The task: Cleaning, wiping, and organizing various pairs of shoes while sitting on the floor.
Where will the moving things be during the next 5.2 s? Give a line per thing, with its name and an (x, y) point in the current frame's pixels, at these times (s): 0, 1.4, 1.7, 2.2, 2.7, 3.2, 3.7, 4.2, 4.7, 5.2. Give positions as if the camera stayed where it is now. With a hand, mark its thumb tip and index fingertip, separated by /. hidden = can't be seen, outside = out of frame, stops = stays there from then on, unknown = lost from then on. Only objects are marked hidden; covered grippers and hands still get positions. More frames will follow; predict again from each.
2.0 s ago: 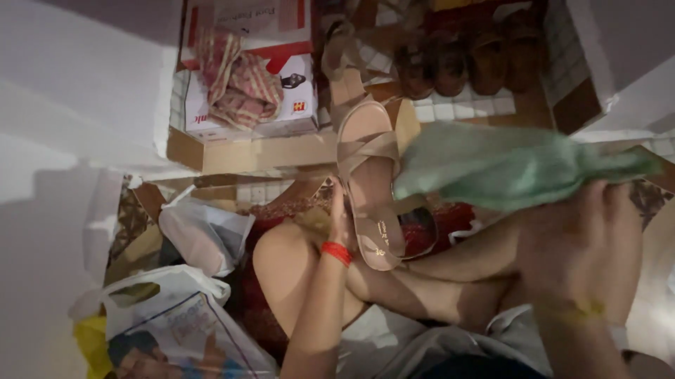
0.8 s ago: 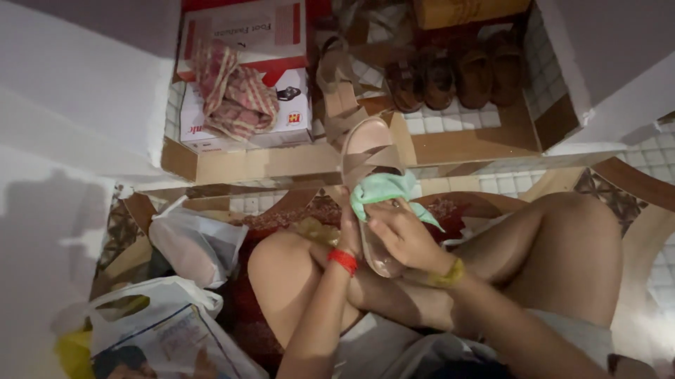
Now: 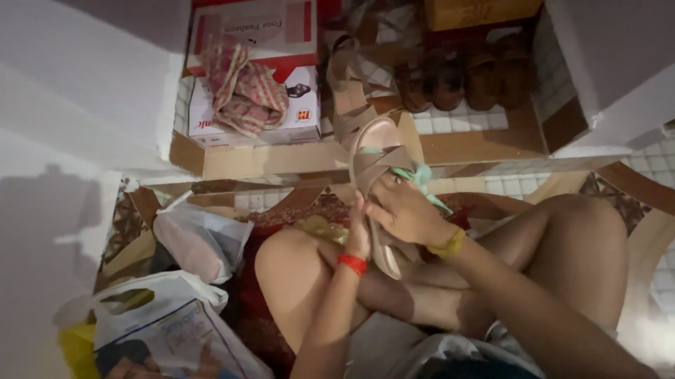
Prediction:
beige strappy sandal: (380, 189) (402, 209) (405, 215) (404, 231) (404, 237) (402, 245) (403, 245) (402, 246) (402, 249) (406, 227)
light green cloth: (418, 179) (482, 132) (432, 144) (442, 161) (437, 168) (425, 183) (437, 185) (436, 182) (434, 181) (449, 192)
left hand: (357, 201)/(373, 199) (370, 196)/(380, 190) (376, 197)/(398, 195) (381, 202)/(401, 206) (381, 207)/(401, 209) (384, 210)/(401, 212) (388, 210)/(400, 211) (389, 207)/(401, 207) (390, 207)/(403, 210) (375, 203)/(396, 200)
right hand: (367, 203)/(371, 195) (519, 125)/(499, 131) (434, 157)/(433, 133) (448, 167)/(437, 159) (452, 178)/(440, 170) (448, 200)/(433, 175) (449, 197)/(434, 174) (449, 195)/(437, 170) (447, 192)/(440, 172) (478, 183)/(458, 183)

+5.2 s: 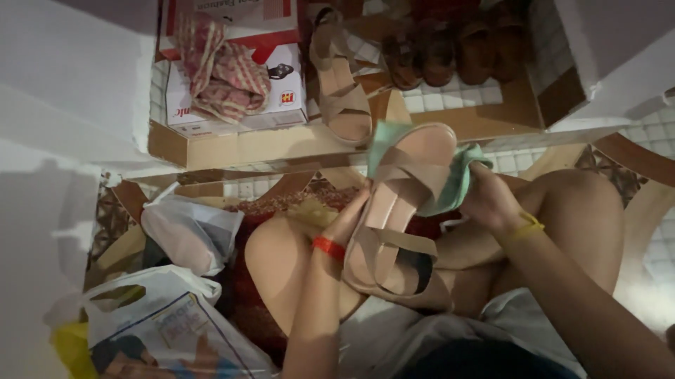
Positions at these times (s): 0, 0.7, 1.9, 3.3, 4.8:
beige strappy sandal: (399, 208) (397, 199) (371, 177) (367, 180) (347, 182)
light green cloth: (443, 171) (446, 196) (429, 206) (433, 216) (427, 216)
left hand: (367, 185)/(389, 181) (362, 189)/(378, 187) (338, 176)/(360, 171) (337, 174)/(360, 169) (313, 173)/(349, 163)
right hand: (472, 160)/(452, 161) (458, 183)/(447, 179) (448, 196)/(436, 191) (450, 199)/(438, 194) (443, 212)/(434, 197)

